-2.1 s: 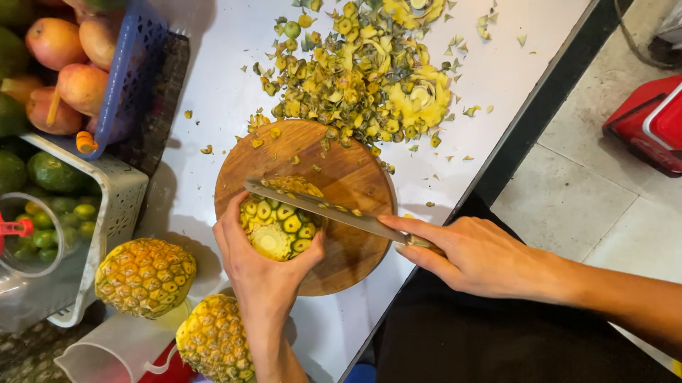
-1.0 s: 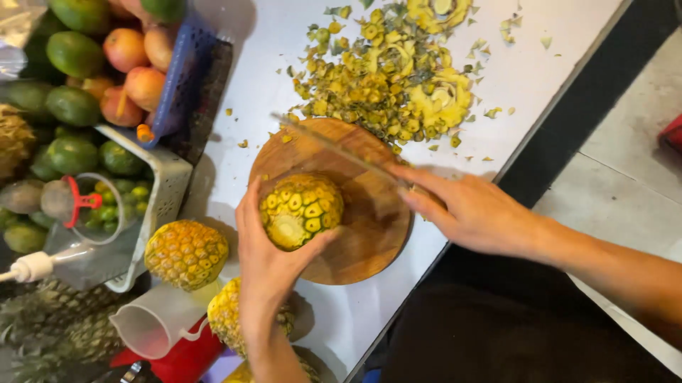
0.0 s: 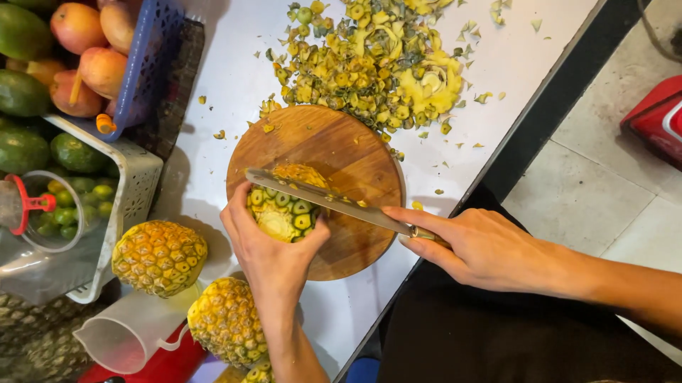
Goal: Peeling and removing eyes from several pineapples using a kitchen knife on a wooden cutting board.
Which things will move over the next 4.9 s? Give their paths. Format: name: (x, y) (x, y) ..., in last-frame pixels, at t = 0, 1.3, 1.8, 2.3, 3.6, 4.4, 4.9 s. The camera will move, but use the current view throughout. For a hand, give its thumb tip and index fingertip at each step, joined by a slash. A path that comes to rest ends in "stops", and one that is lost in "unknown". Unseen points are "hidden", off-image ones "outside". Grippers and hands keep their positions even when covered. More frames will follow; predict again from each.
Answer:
long kitchen knife: (343, 206) hidden hidden (303, 200) (369, 221) (349, 192) (365, 184)
partly peeled pineapple: (287, 204) hidden hidden hidden (309, 218) (297, 220) (311, 227)
right hand: (402, 242)/(373, 200) (392, 134)/(388, 106) unknown

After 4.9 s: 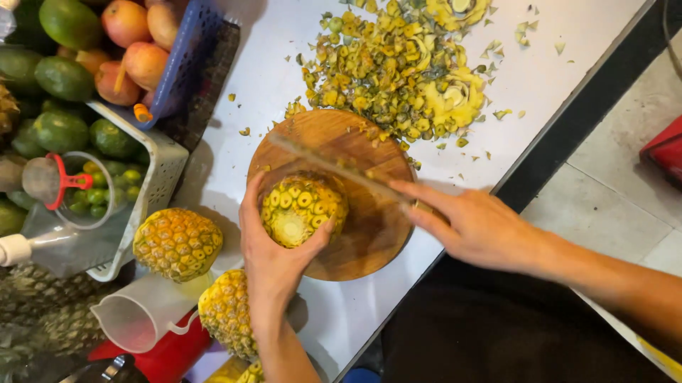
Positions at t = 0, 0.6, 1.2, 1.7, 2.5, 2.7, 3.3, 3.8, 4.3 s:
long kitchen knife: (357, 178) (307, 200) (345, 192) (341, 176) (360, 208) (358, 225) (358, 211) (322, 179) (331, 180)
left hand: (332, 224)/(263, 168) (334, 219)/(264, 183) (328, 215)/(262, 176) (327, 218)/(262, 175) (346, 232)/(275, 191) (346, 229)/(279, 197) (344, 226)/(273, 187) (330, 218)/(268, 182) (329, 217)/(265, 176)
right hand: (398, 215)/(384, 179) (380, 240)/(357, 194) (401, 225)/(382, 194) (385, 203)/(374, 190) (416, 251)/(394, 205) (422, 270)/(399, 218) (415, 250)/(390, 205) (383, 213)/(362, 185) (383, 209)/(362, 182)

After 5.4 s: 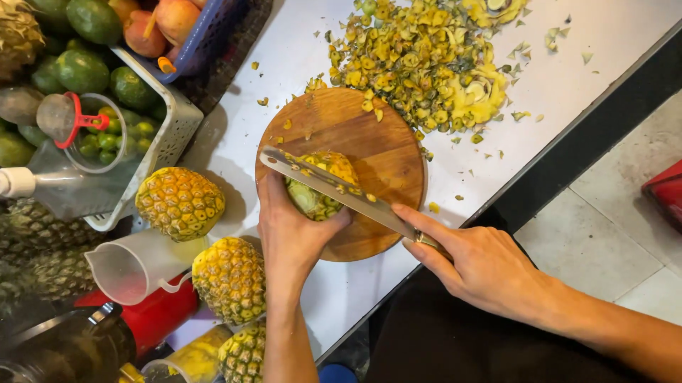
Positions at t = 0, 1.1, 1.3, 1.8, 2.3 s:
long kitchen knife: (352, 199) (338, 159) (368, 176) (353, 179) (347, 180)
left hand: (346, 208)/(287, 164) (338, 207)/(283, 155) (340, 208)/(283, 155) (352, 208)/(292, 137) (340, 201)/(292, 149)
right hand: (412, 252)/(396, 201) (388, 199)/(374, 171) (409, 207)/(394, 188) (405, 228)/(393, 185) (402, 229)/(386, 178)

